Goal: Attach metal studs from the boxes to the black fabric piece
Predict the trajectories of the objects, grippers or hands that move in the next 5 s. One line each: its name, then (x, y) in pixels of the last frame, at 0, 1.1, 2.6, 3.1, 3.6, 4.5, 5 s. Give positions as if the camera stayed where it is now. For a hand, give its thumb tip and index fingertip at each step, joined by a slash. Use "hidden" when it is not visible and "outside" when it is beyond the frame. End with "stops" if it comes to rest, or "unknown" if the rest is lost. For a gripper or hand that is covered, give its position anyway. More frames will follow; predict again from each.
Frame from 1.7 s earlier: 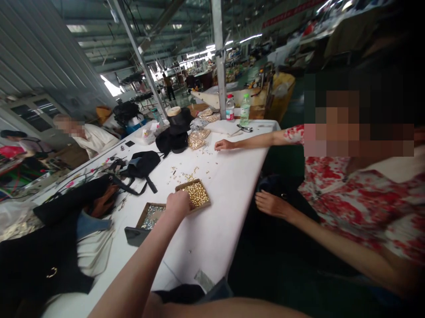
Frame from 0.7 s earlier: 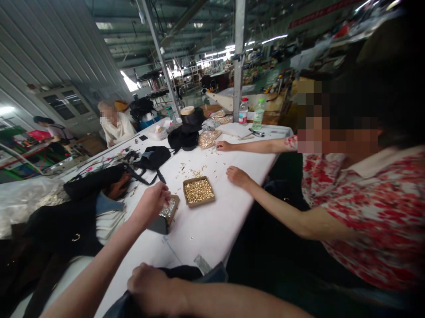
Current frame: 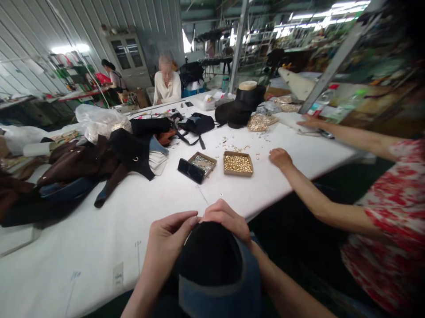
black fabric piece with blue lining: (212, 267) (214, 287) (163, 247) (159, 251) (159, 237) (159, 245) (160, 247)
left hand: (197, 216)/(196, 212) (189, 256)/(207, 238) (126, 264)/(120, 253) (146, 257)/(142, 261) (148, 259)/(147, 261) (137, 310)/(152, 267) (142, 309)/(149, 270)
right hand: (206, 224)/(202, 223) (207, 236)/(205, 242) (147, 225)/(147, 221) (149, 223)/(147, 212) (157, 248)/(157, 246) (172, 251)/(164, 246) (171, 240)/(160, 247)

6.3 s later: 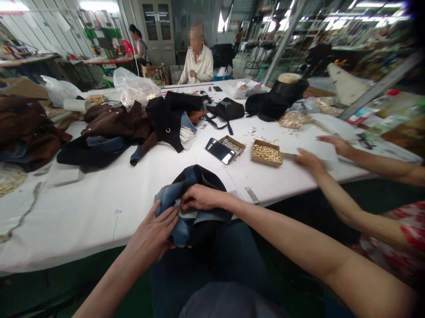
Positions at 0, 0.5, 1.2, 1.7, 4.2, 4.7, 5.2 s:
black fabric piece with blue lining: (191, 206) (191, 207) (188, 209) (186, 212) (241, 229) (288, 226) (307, 222)
right hand: (186, 209)/(183, 210) (186, 209)/(182, 211) (174, 203)/(172, 207) (175, 210)/(173, 210) (247, 183)/(243, 185) (298, 208)/(298, 195) (322, 200)/(308, 198)

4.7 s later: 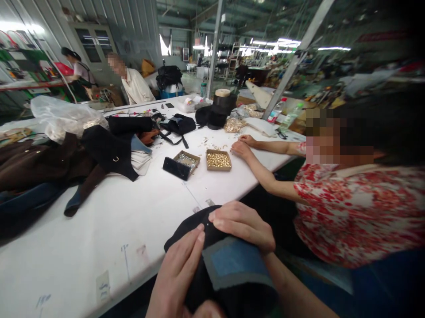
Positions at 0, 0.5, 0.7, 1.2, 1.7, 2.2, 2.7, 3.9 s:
black fabric piece with blue lining: (218, 261) (243, 237) (235, 223) (236, 204) (235, 211) (250, 235) (250, 266) (248, 275)
small gold stud: hidden hidden hidden hidden hidden hidden (227, 220) (226, 232)
left hand: (219, 310)/(204, 237) (218, 203)/(222, 214) (216, 176)/(213, 179) (224, 161)/(221, 161) (226, 157)/(225, 161) (233, 196)/(228, 212) (229, 219)/(228, 237) (227, 231)/(226, 254)
right hand: (224, 235)/(216, 225) (250, 209)/(241, 209) (239, 204)/(234, 204) (238, 204)/(227, 201) (226, 218)/(223, 207) (253, 211)/(244, 210) (251, 233)/(238, 228) (243, 238)/(233, 236)

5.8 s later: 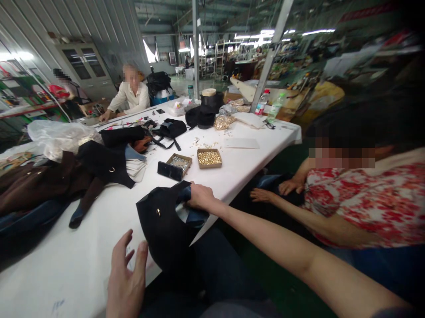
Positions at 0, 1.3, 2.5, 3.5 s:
black fabric piece with blue lining: hidden (178, 228) (167, 222) (166, 219)
left hand: (145, 240)/(136, 230) (150, 252)/(144, 269) (138, 250)/(138, 261) (139, 249)/(142, 258)

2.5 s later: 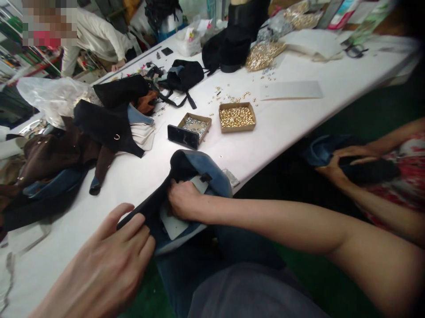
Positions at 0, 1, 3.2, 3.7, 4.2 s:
black fabric piece with blue lining: (181, 201) (180, 199) hidden hidden (189, 188)
left hand: (143, 246)/(144, 259) (142, 248)/(150, 250) unknown
right hand: (168, 212)/(172, 196) (172, 213)/(177, 196) (186, 128)/(189, 124) (186, 120)/(189, 120) (188, 111)/(193, 116)

